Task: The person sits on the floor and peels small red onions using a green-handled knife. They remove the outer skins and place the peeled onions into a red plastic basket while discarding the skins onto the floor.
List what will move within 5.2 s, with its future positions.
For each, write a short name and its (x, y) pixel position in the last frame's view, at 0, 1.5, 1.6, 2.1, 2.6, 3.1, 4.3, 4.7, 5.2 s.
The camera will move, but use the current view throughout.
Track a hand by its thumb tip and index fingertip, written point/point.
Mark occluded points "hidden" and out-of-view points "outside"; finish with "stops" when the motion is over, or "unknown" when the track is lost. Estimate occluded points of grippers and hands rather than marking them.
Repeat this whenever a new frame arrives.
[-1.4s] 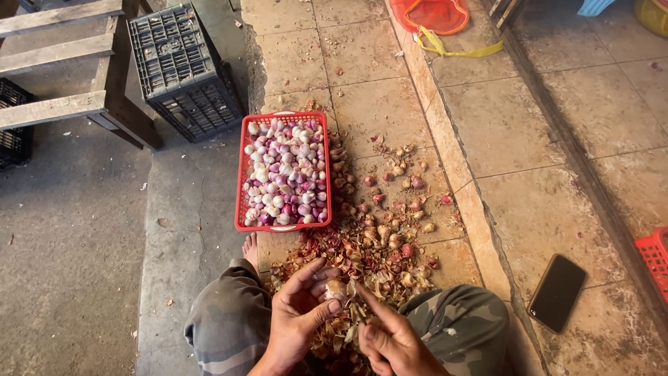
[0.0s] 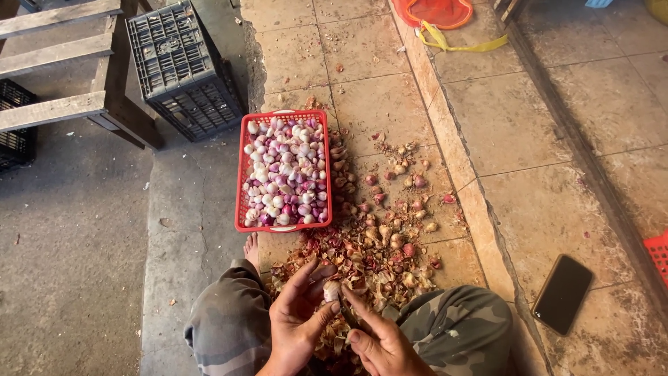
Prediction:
green-handled knife: (354, 323) (373, 319) (372, 319) (377, 320) (370, 321) (371, 320) (370, 321) (370, 317) (363, 327)
left hand: (337, 309)/(315, 261) (331, 294)/(326, 257) (333, 293)/(332, 263) (337, 301)/(327, 262) (337, 303)/(329, 268) (339, 305)/(326, 263) (325, 289)/(324, 263) (319, 281)/(326, 264) (322, 282)/(330, 281)
right hand: (355, 334)/(345, 289) (373, 316)/(361, 280) (370, 318)/(359, 279) (370, 311)/(360, 274) (365, 316)/(352, 280) (371, 311)/(359, 275) (368, 311)/(356, 274) (365, 308)/(359, 269) (358, 311)/(343, 273)

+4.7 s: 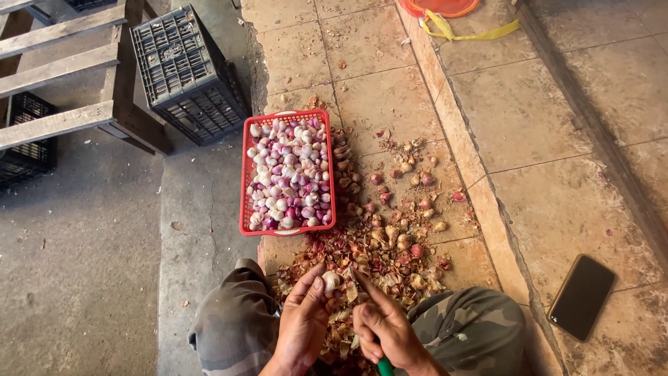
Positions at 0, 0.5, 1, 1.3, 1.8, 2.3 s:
green-handled knife: (368, 317) (362, 327) (373, 321) (388, 314) (411, 296) (424, 280)
small pale onion: (330, 281) (330, 291) (341, 294) (343, 297) (278, 201) hidden
left hand: (317, 282)/(324, 264) (320, 283)/(329, 281) (333, 290)/(337, 285) (341, 305)/(338, 268) (294, 200)/(281, 188) (419, 187)/(425, 179)
right hand: (364, 308)/(357, 269) (356, 312)/(341, 273) (368, 297)/(348, 274) (384, 280)/(373, 253) (409, 264)/(416, 244) (437, 249)/(432, 238)

